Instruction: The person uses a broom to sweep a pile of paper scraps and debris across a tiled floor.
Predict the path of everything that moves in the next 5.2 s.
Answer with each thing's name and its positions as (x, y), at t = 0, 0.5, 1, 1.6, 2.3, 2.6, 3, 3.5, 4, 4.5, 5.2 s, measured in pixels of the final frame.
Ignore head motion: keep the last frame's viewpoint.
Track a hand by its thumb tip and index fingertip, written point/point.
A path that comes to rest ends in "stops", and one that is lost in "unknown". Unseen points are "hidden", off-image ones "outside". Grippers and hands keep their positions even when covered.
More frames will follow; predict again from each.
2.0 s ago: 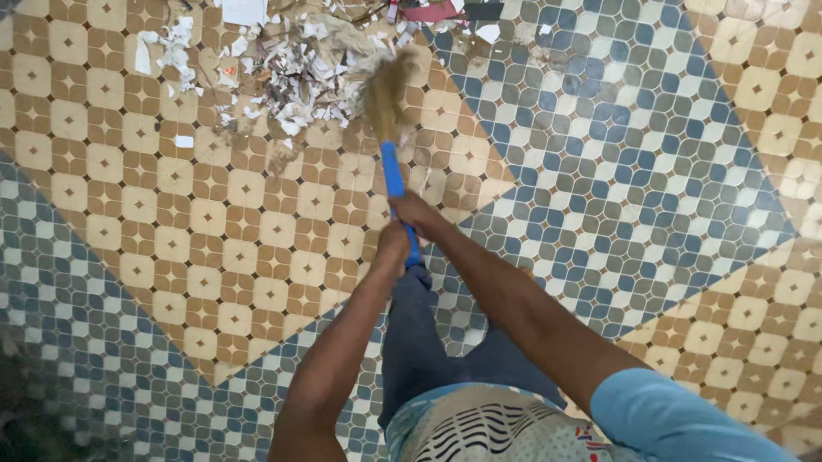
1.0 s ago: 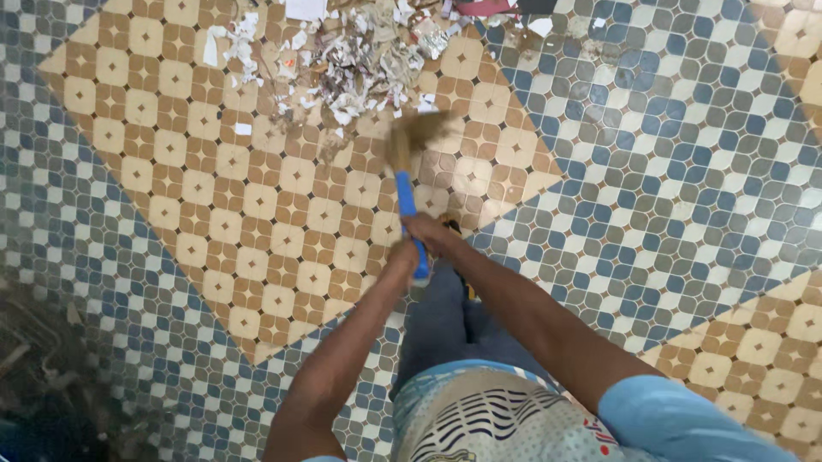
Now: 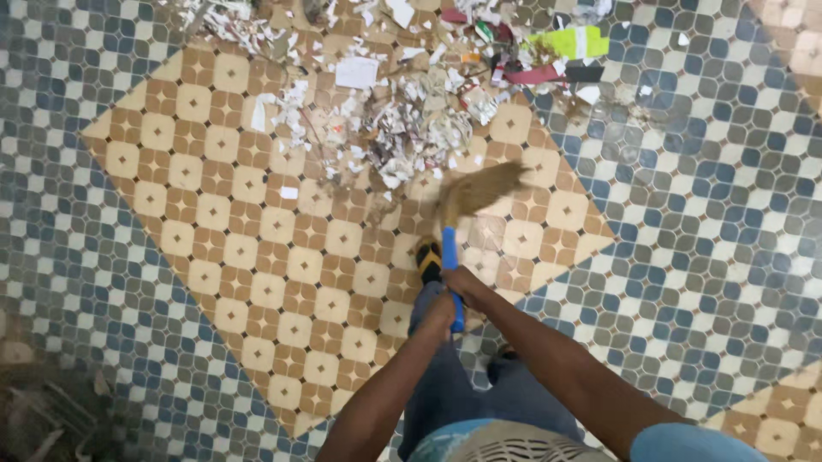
grass broom with blue handle: (448, 236) (308, 38) (471, 203) (346, 34) (471, 165) (424, 52) (590, 99) (561, 131) outside (592, 94) outside
pile of paper scraps and debris: (398, 118) (321, 59) (311, 41) (291, 27) (319, 24) (333, 33) (348, 9) (348, 9) outside outside outside
flattened lime-green carton: (569, 44) (569, 44) (569, 44) (569, 44) (569, 44) (569, 44) (569, 44) (569, 44) outside outside outside
crumpled beige rag: hidden (367, 33) (339, 1) stops
left hand: (451, 284)/(459, 295) (350, 151)/(373, 157) (447, 265)/(453, 279) (376, 155)/(393, 162) (455, 221)/(466, 236) (449, 154)/(468, 163) (557, 206)/(558, 211) (546, 192)/(551, 200) (463, 80)/(482, 87) (558, 149)/(563, 167) (463, 72)/(478, 82)
right hand: (440, 270)/(439, 280) (337, 124)/(345, 105) (453, 240)/(455, 247) (365, 124)/(374, 107) (454, 200)/(453, 208) (439, 124)/(443, 117) (567, 176)/(566, 166) (540, 164)/(535, 178) (456, 36)/(462, 23) (565, 128)/(564, 141) (456, 23)/(469, 7)

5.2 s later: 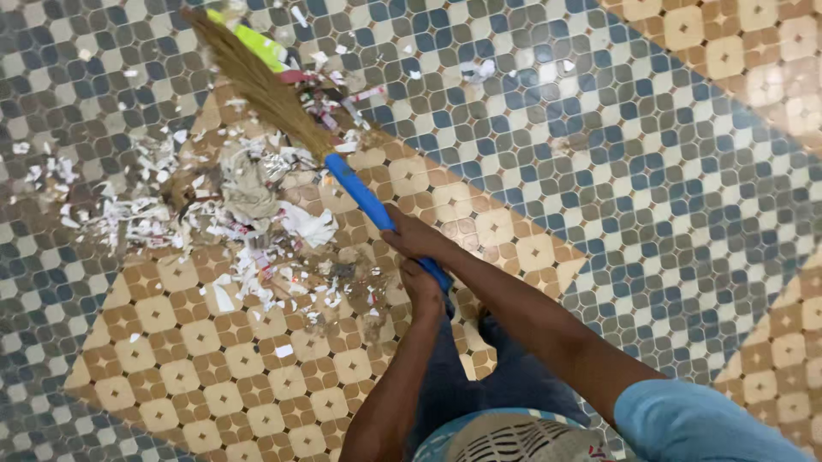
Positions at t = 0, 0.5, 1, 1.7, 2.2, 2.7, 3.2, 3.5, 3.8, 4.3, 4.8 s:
grass broom with blue handle: (331, 160) (616, 219) (476, 153) (646, 140) (388, 110) (610, 132) (534, 170) (388, 104) (474, 43) (437, 103) outside
pile of paper scraps and debris: (250, 205) (265, 194) (265, 194) (265, 194) (268, 170) (295, 153) (295, 153) (259, 176) (239, 196) stops
flattened lime-green carton: (257, 45) (240, 43) stops
left hand: (407, 259)/(422, 256) (576, 275)/(578, 286) (510, 226)/(522, 222) (635, 202)/(644, 210) (477, 178)/(486, 172) (626, 219)/(635, 236) (552, 225)/(560, 231) (476, 182)/(490, 180) (520, 143)/(532, 149) (467, 130)/(481, 131) (318, 9)/(339, 8)
right hand: (384, 240)/(386, 209) (584, 254)/(583, 257) (497, 201)/(495, 189) (638, 179)/(632, 188) (455, 160)/(446, 141) (624, 192)/(620, 190) (538, 208)/(538, 217) (450, 161)/(443, 148) (506, 114)/(505, 101) (450, 132)/(453, 140) (293, 4)/(293, 2)

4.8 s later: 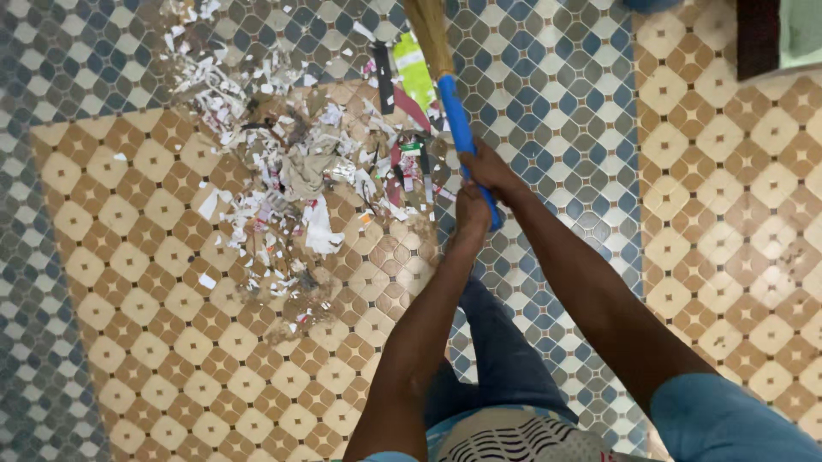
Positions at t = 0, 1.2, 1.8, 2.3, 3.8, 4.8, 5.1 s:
grass broom with blue handle: (447, 86) (478, 176) (445, 59) (455, 253) (378, 132) (382, 247) (386, 334)
pile of paper scraps and debris: (295, 173) (306, 204) (308, 199) (308, 199) (270, 179) (258, 141) (258, 141)
flattened lime-green carton: (412, 71) (412, 71) (405, 14) (398, 26) stops
crumpled beige rag: (308, 169) (308, 169) (308, 169) (308, 169) (293, 143) outside outside
left hand: (471, 185)/(485, 193) (528, 188)/(543, 188) (523, 121)/(541, 113) (533, 263)/(542, 253) (447, 152)/(453, 149) (480, 259)/(484, 253) (460, 301)/(466, 288)
right hand: (463, 160)/(467, 149) (507, 196)/(508, 192) (500, 103)/(492, 91) (507, 262)/(493, 253) (410, 152)/(409, 151) (446, 257)/(438, 254) (436, 313)/(429, 311)

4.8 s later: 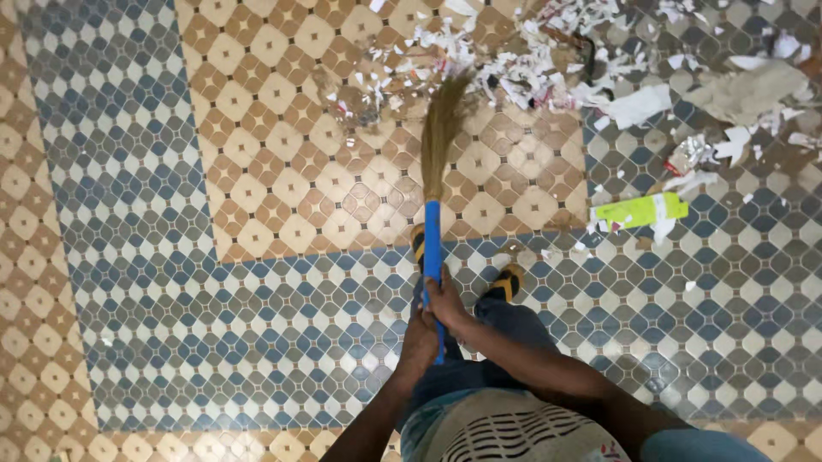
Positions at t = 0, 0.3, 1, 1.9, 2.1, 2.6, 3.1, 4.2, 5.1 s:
grass broom with blue handle: (433, 210) (343, 210) (515, 138) (394, 128) (459, 110) (349, 133) (376, 86) (435, 25) outside
pile of paper scraps and debris: (539, 71) (539, 71) (585, 28) (577, 30) (584, 26) (621, 33) stops
left hand: (425, 307)/(428, 307) (381, 283)/(392, 287) (471, 213)/(471, 214) (403, 199)/(402, 200) (431, 190)/(432, 190) (355, 228)/(361, 231) (383, 143)/(395, 148) (422, 75)/(434, 87) (412, 28)/(421, 34)
right hand: (425, 274)/(426, 264) (367, 260)/(368, 251) (478, 181)/(478, 181) (393, 165)/(394, 168) (434, 149)/(435, 150) (355, 203)/(363, 189) (377, 124)/(379, 127) (422, 60)/(424, 62) (405, 4)/(421, 5)

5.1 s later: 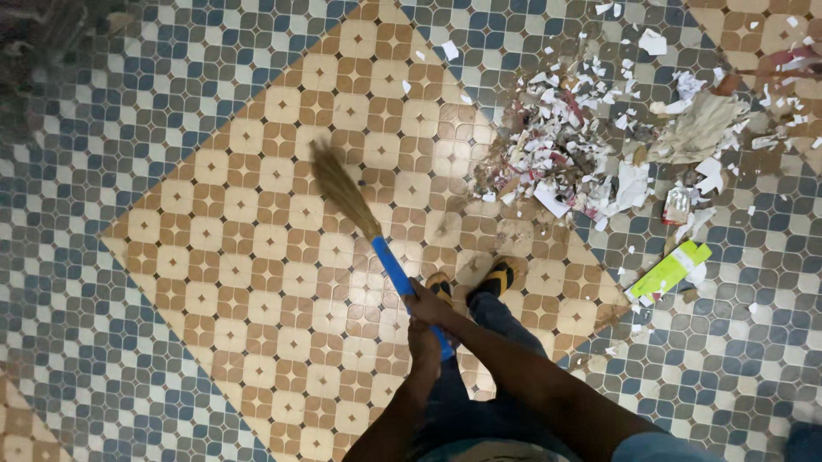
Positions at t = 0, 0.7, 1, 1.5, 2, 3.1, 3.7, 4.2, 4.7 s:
grass broom with blue handle: (380, 245) (545, 128) (491, 218) (626, 125) (633, 192) (500, 116) (615, 23) (467, 113) outside
pile of paper scraps and debris: (578, 148) (610, 140) (618, 134) (637, 140) (629, 102) (630, 88) (711, 1) (711, 1) outside
left hand: (424, 311)/(434, 309) (533, 232)/(544, 244) (534, 278)/(544, 287) (593, 218)/(596, 229) (551, 244)/(550, 243) (439, 133)/(436, 139) (506, 44)/(492, 60) (417, 103)/(408, 112) outside
right hand: (405, 291)/(412, 270) (533, 204)/(545, 188) (505, 258)/(505, 252) (604, 192)/(612, 178) (571, 235)/(576, 232) (467, 115)/(464, 119) (545, 26)/(561, 51) (448, 94)/(441, 101) outside

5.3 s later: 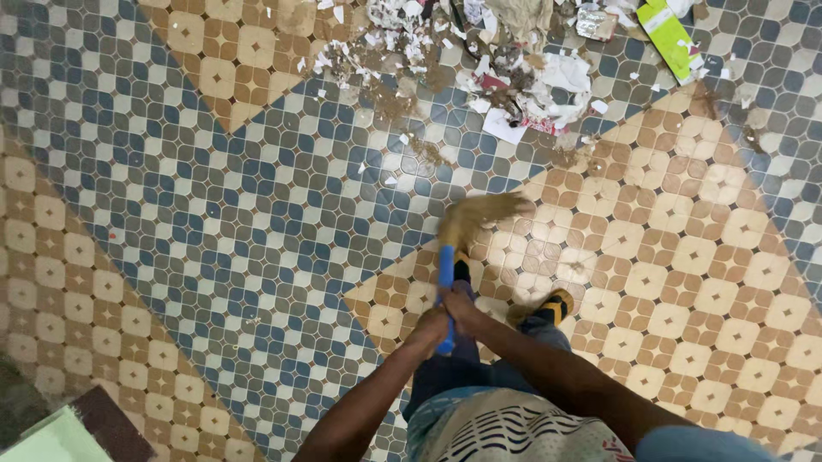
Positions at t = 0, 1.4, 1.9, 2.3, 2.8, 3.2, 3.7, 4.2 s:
grass broom with blue handle: (447, 255) (507, 124) (567, 91) (520, 186) outside (539, 87) (479, 67) outside
pile of paper scraps and debris: (443, 51) (459, 5) outside outside outside outside outside outside
crumpled beige rag: (524, 17) (524, 17) outside outside outside outside outside outside
left hand: (448, 310)/(448, 315) (509, 197)/(513, 208) (563, 221)/(555, 220) (521, 247)/(528, 259) (416, 108)/(431, 118) (513, 192)/(509, 191) (475, 138)/(481, 151) (479, 131)/(484, 140)
right hand: (439, 284)/(437, 284) (507, 176)/(510, 163) (568, 184)/(579, 159) (518, 222)/(517, 220) (405, 79)/(413, 54) (521, 159)/(528, 148) (469, 110)/(481, 105) (477, 86)/(495, 59)

